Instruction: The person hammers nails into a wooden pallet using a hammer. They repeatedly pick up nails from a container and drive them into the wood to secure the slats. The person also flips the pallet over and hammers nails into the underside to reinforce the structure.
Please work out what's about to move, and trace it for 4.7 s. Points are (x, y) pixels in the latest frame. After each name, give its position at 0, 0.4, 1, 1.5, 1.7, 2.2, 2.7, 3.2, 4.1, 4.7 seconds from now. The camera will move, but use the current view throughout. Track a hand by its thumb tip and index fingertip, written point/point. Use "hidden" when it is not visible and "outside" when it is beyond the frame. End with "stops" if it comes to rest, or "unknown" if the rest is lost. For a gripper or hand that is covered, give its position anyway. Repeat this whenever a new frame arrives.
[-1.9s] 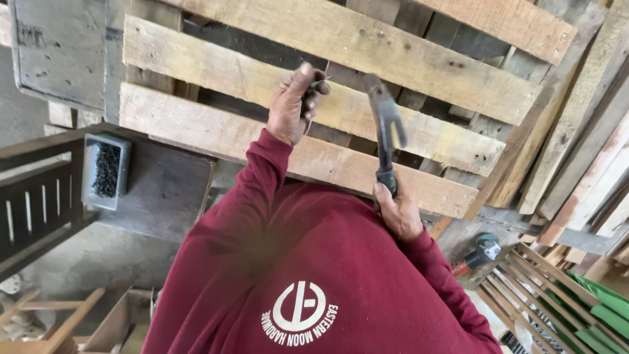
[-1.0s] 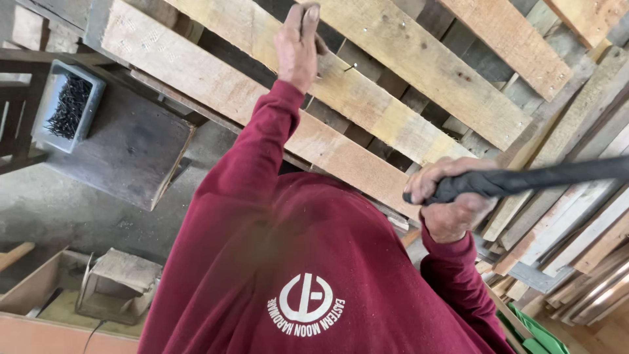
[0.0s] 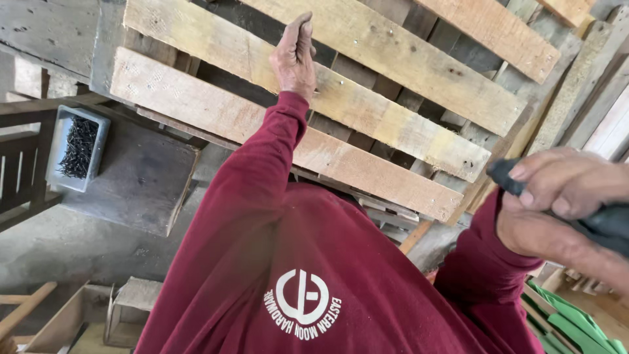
claw hammer with black handle: (590, 216) (428, 138) (417, 155) (566, 243) (406, 157) (413, 145) (395, 161) (404, 156) (340, 199) (337, 190)
handful of dark nails: hidden hidden (343, 111) hidden hidden hidden hidden (334, 134) (303, 125) (307, 125)
left hand: (307, 26)/(307, 12) (307, 38)/(310, 39) (362, 114)/(360, 105) (328, 97)/(328, 83) (318, 94)/(318, 89) (316, 96)/(315, 88) (309, 94)/(312, 91) (324, 115)/(336, 111) (320, 133)/(319, 128) (318, 129)/(324, 122)
right hand: (496, 207)/(486, 184) (404, 192)/(400, 188) (401, 208)/(395, 202) (484, 244)/(480, 223) (417, 193)/(412, 191) (421, 186)/(416, 190) (408, 195)/(406, 189) (397, 194)/(394, 196) (312, 224)/(312, 225) (324, 223)/(322, 225)

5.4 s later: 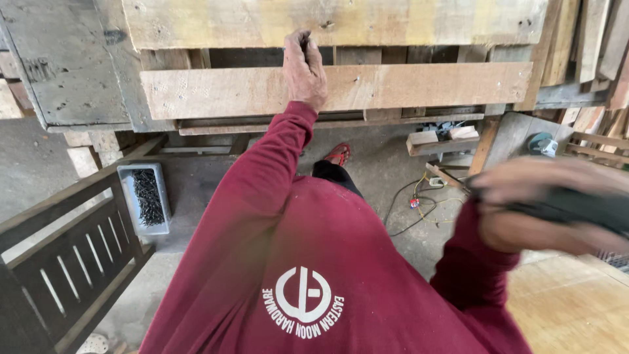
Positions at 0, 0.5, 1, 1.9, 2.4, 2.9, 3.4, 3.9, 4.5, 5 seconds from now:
claw hammer with black handle: (570, 206) (582, 205) (389, 127) (385, 111) (242, 206) (186, 201) stops
handful of dark nails: (304, 44) (305, 46) (313, 50) (257, 178) (238, 222) hidden hidden hidden hidden hidden
left hand: (310, 43)/(306, 33) (311, 44)/(309, 37) (321, 44)/(317, 38) (345, 123)/(348, 120) (220, 221)/(221, 218) (149, 216)/(152, 212) (185, 213)/(187, 215) (188, 203)/(188, 208) (177, 206)/(176, 210) (159, 194)/(161, 197)
right hand: (533, 216)/(500, 181) (507, 199)/(481, 181) (377, 165)/(375, 171) (414, 124)/(418, 115) (264, 217)/(275, 212) (192, 221)/(199, 213) (203, 215)/(207, 214) (185, 198)/(196, 201) (183, 199)/(191, 201) (190, 182)/(194, 184)

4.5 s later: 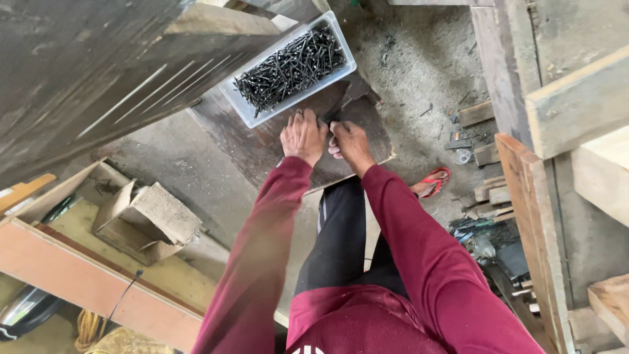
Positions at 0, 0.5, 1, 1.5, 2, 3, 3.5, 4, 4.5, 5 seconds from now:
wooden pallet: (604, 216) (604, 216) (604, 216) (621, 212) (611, 185) outside outside outside outside outside
left hand: (320, 118)/(310, 116) (402, 163)/(388, 157) (564, 286)/(553, 264) (559, 277)/(605, 284) (582, 219)/(600, 239) outside outside outside unknown
right hand: (335, 123)/(332, 129) (414, 175)/(405, 173) outside outside (586, 338)/(560, 308) outside outside outside outside outside

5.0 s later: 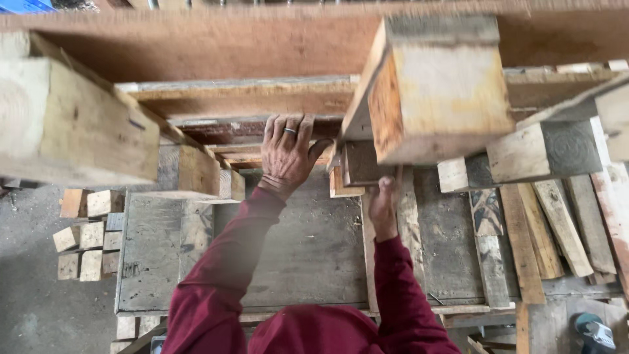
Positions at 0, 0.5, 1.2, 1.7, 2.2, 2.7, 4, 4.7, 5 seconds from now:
wooden pallet: (339, 123) (322, 148) (292, 161) (319, 229) (320, 276) (316, 307) (309, 273) (326, 293) (328, 284)
left hand: (332, 137)/(306, 125) (331, 144)/(307, 138) (290, 175)/(274, 177) (310, 268)/(303, 265) (248, 270)/(240, 281) (263, 322)/(238, 312) outside/(336, 319) (358, 353)/(336, 311) (357, 353)/(338, 307)
right hand: (384, 176)/(397, 157) (408, 162)/(405, 149) (293, 186)/(292, 166) (315, 289)/(317, 280) (329, 283)/(336, 290) (342, 306)/(349, 308) outside/(379, 325) outside/(381, 327) outside/(382, 327)

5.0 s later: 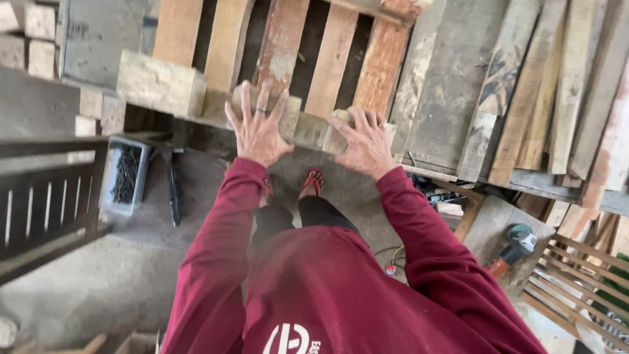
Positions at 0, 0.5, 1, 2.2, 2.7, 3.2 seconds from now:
claw hammer with black handle: (172, 184) (172, 184) (172, 184) (251, 186) (229, 171) (229, 156)
wooden pallet: (280, 59) (224, 122) stops
left hand: (293, 150)/(286, 92) (141, 341)/(199, 305) (89, 339)/(114, 321) (170, 70)/(174, 84) (181, 77)/(178, 87) (176, 73)/(175, 81)
right hand: (334, 161)/(329, 118) (264, 166)/(259, 148) (170, 212)/(182, 206) (245, 213)/(252, 204) (232, 199)/(245, 193) (221, 192)/(228, 193)

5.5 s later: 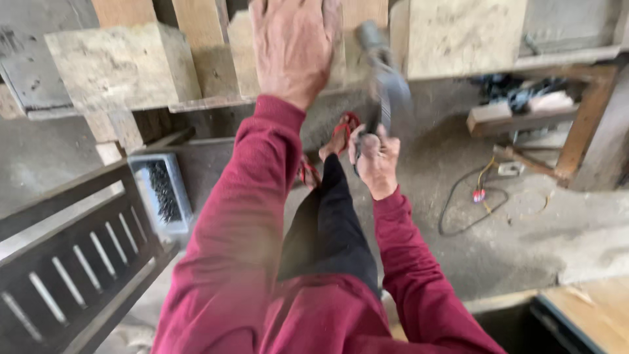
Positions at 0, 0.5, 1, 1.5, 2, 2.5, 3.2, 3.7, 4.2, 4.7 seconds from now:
claw hammer with black handle: (381, 93) (451, 95) (501, 166) (358, 157) (369, 128) (370, 126) (492, 152) (483, 108) (372, 113) outside
right hand: (367, 146)/(361, 148) (405, 146)/(373, 138) (425, 176)/(393, 164) (361, 177)/(369, 171) (388, 161)/(408, 156) (383, 161)/(401, 157) (421, 191)/(395, 177) (420, 159)/(407, 154) (378, 138)/(375, 156) outside

